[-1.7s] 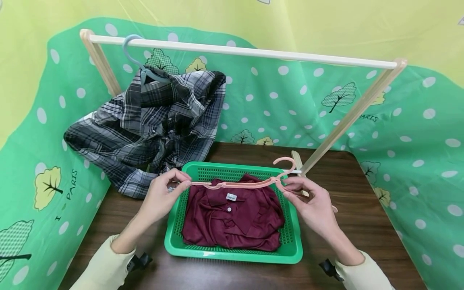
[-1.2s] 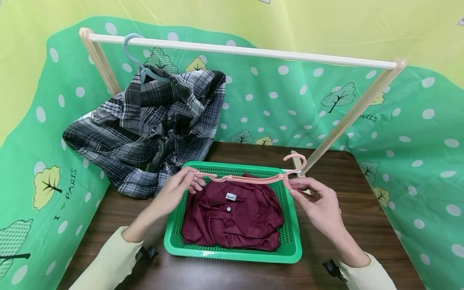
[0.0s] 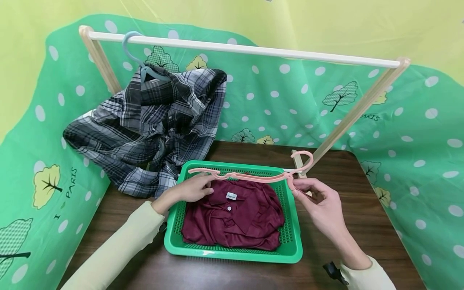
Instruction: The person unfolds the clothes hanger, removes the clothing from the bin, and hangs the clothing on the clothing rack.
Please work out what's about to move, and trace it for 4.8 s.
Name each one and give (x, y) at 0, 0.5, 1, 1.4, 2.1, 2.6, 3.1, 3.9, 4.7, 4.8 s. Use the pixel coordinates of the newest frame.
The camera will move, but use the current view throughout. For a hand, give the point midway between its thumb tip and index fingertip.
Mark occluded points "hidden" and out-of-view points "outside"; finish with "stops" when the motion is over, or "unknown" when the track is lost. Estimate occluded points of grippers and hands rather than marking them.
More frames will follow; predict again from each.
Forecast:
pink folding clothes hanger: (289, 176) (291, 176) (296, 177) (304, 179) (278, 186) (259, 186) (255, 187) (242, 177) (233, 169) (230, 168)
maroon button-up shirt: (233, 214) (233, 215) (232, 214) (231, 213) (235, 213) (234, 215) (233, 214) (229, 214) (225, 210) (224, 210)
left hand: (224, 185) (218, 195) (216, 188) (209, 180) (228, 184) (248, 191) (253, 188) (245, 185) (235, 176) (234, 176)
right hand: (301, 189) (304, 190) (310, 190) (318, 192) (294, 197) (276, 197) (270, 199) (274, 206) (260, 226) (263, 223)

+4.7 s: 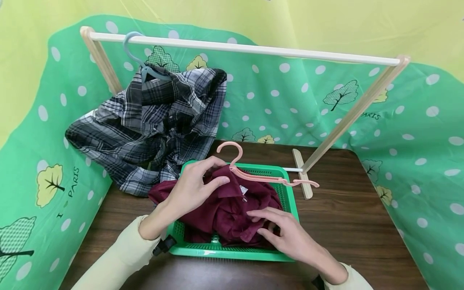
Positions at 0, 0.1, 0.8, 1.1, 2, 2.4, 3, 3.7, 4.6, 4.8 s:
pink folding clothes hanger: (233, 168) (230, 166) (226, 169) (228, 170) (219, 169) (228, 176) (230, 177) (232, 178) (238, 183) (238, 183)
left hand: (235, 175) (234, 174) (230, 176) (231, 178) (229, 174) (234, 179) (237, 181) (238, 181) (243, 188) (242, 188)
right hand: (260, 225) (264, 221) (312, 189) (316, 186) (313, 196) (305, 194) (291, 197) (257, 226) (263, 191) (261, 190)

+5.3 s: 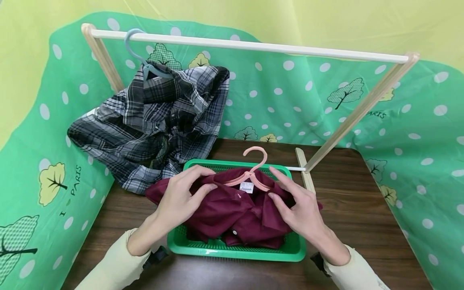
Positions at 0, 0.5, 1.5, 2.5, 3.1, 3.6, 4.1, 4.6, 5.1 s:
pink folding clothes hanger: (249, 175) (244, 175) (249, 180) (245, 175) (244, 174) (258, 164) (288, 134) (343, 96) (348, 86)
maroon button-up shirt: (236, 211) (236, 212) (235, 213) (235, 212) (237, 209) (242, 205) (260, 185) (291, 164) (301, 163)
left hand: (224, 183) (233, 185) (237, 191) (235, 188) (232, 184) (206, 181) (185, 199) stops
right hand: (278, 184) (276, 184) (276, 186) (281, 188) (304, 193) (324, 188) (351, 172) (408, 150) (415, 137)

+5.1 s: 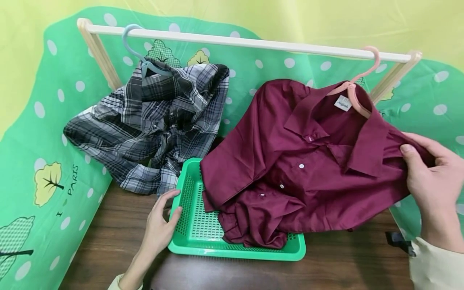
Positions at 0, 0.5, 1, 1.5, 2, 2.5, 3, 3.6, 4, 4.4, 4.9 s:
maroon button-up shirt: (301, 163) (301, 161) (301, 161) (301, 161) (301, 160) (302, 153) stops
right hand: (416, 137) (424, 143) (360, 177) (281, 216) (275, 211) (308, 185) (328, 178) (310, 194) (296, 198) (305, 191) (320, 185)

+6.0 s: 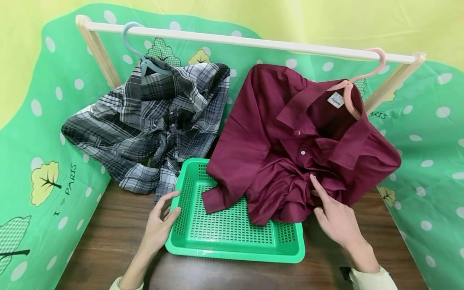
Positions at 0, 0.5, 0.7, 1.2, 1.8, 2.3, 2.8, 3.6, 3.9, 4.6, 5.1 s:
maroon button-up shirt: (299, 147) (300, 148) (300, 148) (301, 148) (301, 145) (304, 143) (301, 144) (302, 145) (302, 145) (305, 145) (309, 143)
right hand: (324, 193) (306, 188) (293, 188) (299, 183) (324, 176) (309, 180) (309, 180) (297, 177) (298, 174) (305, 177) (317, 168)

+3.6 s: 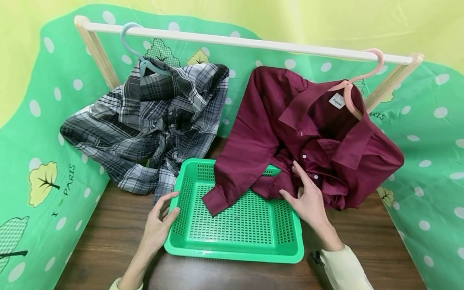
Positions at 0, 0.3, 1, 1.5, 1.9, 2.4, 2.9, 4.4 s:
right hand: (296, 178) (297, 174) (304, 178) (316, 168) (308, 168) (299, 168) (276, 173) unknown

